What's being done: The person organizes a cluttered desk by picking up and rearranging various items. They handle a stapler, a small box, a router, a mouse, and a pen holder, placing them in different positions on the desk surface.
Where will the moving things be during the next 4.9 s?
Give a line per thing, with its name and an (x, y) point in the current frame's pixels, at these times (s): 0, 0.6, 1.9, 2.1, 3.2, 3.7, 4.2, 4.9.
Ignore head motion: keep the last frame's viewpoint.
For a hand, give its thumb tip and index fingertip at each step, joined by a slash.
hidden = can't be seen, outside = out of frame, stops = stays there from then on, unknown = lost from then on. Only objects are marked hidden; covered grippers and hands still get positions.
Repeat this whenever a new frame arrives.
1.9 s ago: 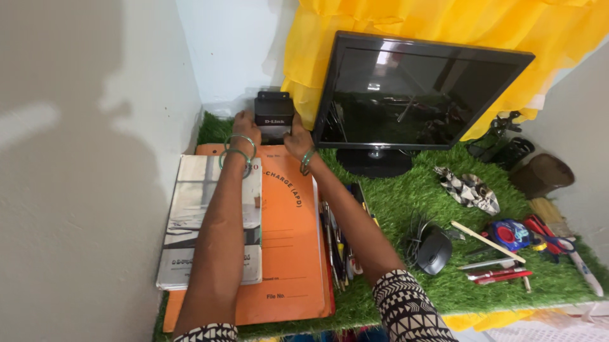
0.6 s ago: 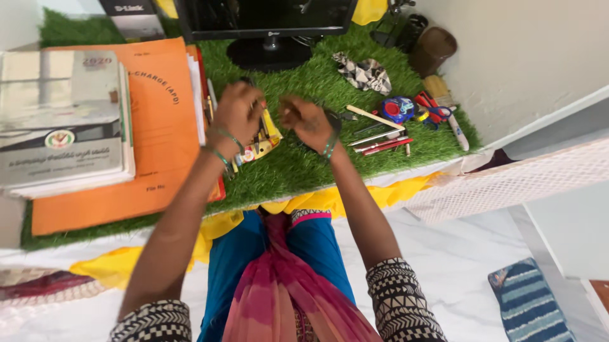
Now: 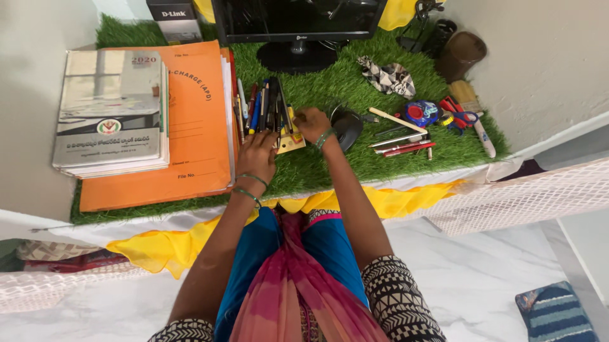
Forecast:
yellow sticky notes pack: (289, 139) (289, 137) (274, 86) (261, 57) outside outside outside (123, 11)
left hand: (273, 151)/(276, 135) (269, 148)/(276, 134) (264, 86)/(265, 79) (237, 72)/(232, 62) outside (121, 2)/outside (113, 20)/(112, 8) (128, 43)/(128, 40)
right hand: (294, 119)/(296, 116) (294, 119)/(299, 119) (287, 74)/(280, 57) (288, 62)/(300, 31) (207, 18)/outside (174, 12)/outside (150, 21)/outside (140, 40)/(140, 14)

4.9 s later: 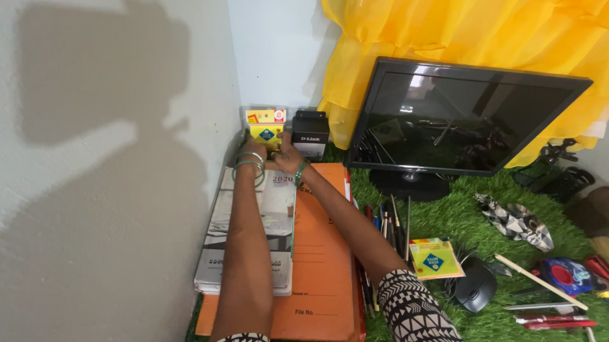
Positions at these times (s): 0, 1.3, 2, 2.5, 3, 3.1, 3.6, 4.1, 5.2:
lime-yellow sticky notes pack: (435, 259) (435, 259) (435, 259) (439, 268) (434, 266) (435, 267) (455, 255) (413, 234) (339, 169)
left hand: (260, 152)/(260, 148) (269, 131)/(269, 126) (355, 189)/(361, 182) (417, 274)/(427, 266) (409, 290)/(419, 280) (411, 290)/(420, 282) (418, 274)/(419, 258) (394, 225)/(385, 201) (323, 179)/(321, 168)
right hand: (275, 154)/(279, 134) (316, 171)/(313, 159) (414, 225)/(414, 210) (452, 249)/(456, 244) (437, 246)/(446, 238) (438, 247)/(446, 232) (459, 239)/(468, 229) (427, 223)/(432, 213) (352, 170)/(352, 162)

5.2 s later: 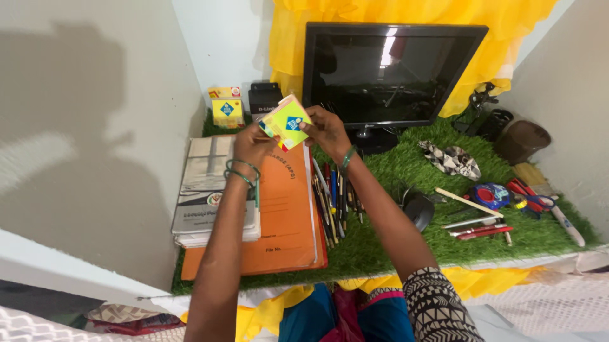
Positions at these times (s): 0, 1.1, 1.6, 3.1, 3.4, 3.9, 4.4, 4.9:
yellow sticky notes pack: (226, 107) (226, 107) (226, 107) (223, 107) (224, 105) (223, 96) stops
lime-yellow sticky notes pack: (287, 123) (226, 124) (213, 125) (207, 120) (207, 120) (209, 124) (201, 118) (204, 121)
left hand: (279, 138)/(276, 129) (227, 135)/(223, 145) stops
right hand: (299, 124)/(299, 119) (235, 116)/(228, 115) (216, 115)/(206, 113) (236, 112)/(238, 90) (241, 114)/(239, 90) (204, 120)/(205, 108) (201, 126)/(201, 111) (204, 128)/(202, 116)

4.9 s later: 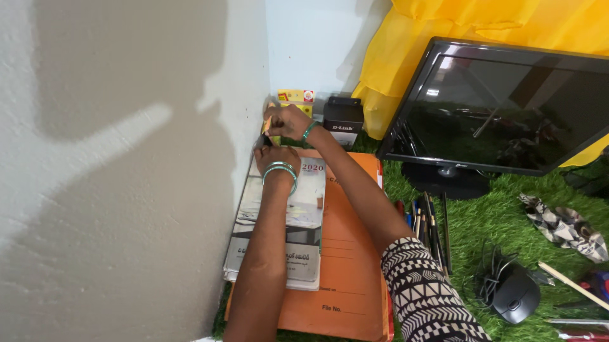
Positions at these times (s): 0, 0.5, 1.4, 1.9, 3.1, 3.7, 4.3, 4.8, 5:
black computer mouse: (517, 294) (517, 294) (517, 294) (517, 294) (517, 294) (517, 294) (506, 290) (497, 279) (494, 262)
coiled black mouse cable: (490, 280) (490, 280) (490, 280) (490, 280) (490, 280) (490, 280) (490, 280) (480, 250) (498, 233)
left hand: (290, 148)/(284, 158) (289, 150)/(285, 159) (290, 149)/(287, 159) (290, 149)/(286, 161) (285, 140)/(271, 151) (390, 241)/(378, 216) (430, 294)/(416, 267) (491, 264)/(460, 244) (493, 242)/(477, 232)
right hand: (267, 135)/(269, 120) (267, 132)/(267, 119) (304, 138)/(291, 131) (298, 125)/(284, 115) (444, 244)/(429, 235) (543, 324)/(544, 314) (509, 313)/(556, 296) (544, 311)/(559, 299) (542, 309)/(557, 297)

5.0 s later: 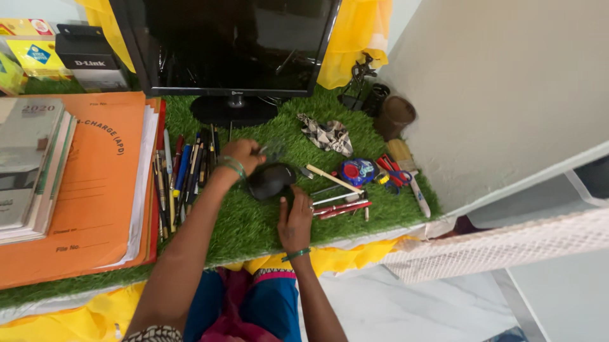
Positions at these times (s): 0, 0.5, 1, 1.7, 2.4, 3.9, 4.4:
coiled black mouse cable: (270, 151) (270, 121) (263, 120) (273, 132) (276, 131) (267, 134) (262, 135)
left hand: (266, 159)/(257, 154) (260, 121)/(263, 120) (253, 119)/(255, 124) (281, 151)/(273, 130) (265, 131)/(264, 124) (263, 131)/(261, 129) (256, 128)/(252, 125)
right hand: (284, 198)/(292, 186) (280, 197)/(291, 183) (260, 188)/(275, 157) (278, 125)/(281, 117) (292, 118)/(298, 108) (272, 135)/(272, 127) (277, 129)/(277, 125)

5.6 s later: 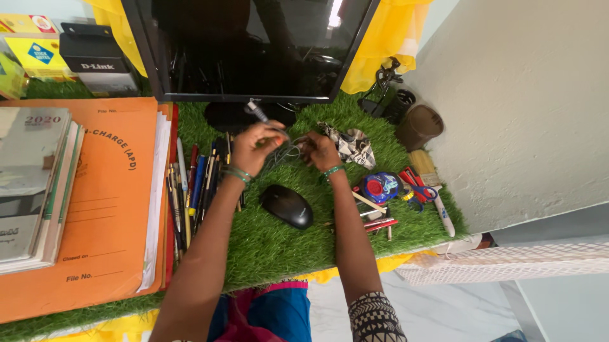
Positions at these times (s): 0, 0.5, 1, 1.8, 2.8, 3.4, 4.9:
coiled black mouse cable: (285, 150) (288, 155) (286, 155) (270, 137) (279, 138) (284, 144) (281, 144)
left hand: (281, 139)/(284, 130) (267, 159)/(291, 150) (270, 155)/(278, 151) (268, 144)/(271, 142) (265, 139)/(266, 135) (273, 148)/(277, 135) (232, 107)/(233, 108)
right hand: (301, 146)/(299, 141) (308, 155)/(305, 130) (311, 138)/(306, 127) (295, 147)/(293, 144) (286, 154)/(283, 147) (288, 147)/(291, 141) (298, 164)/(298, 128)

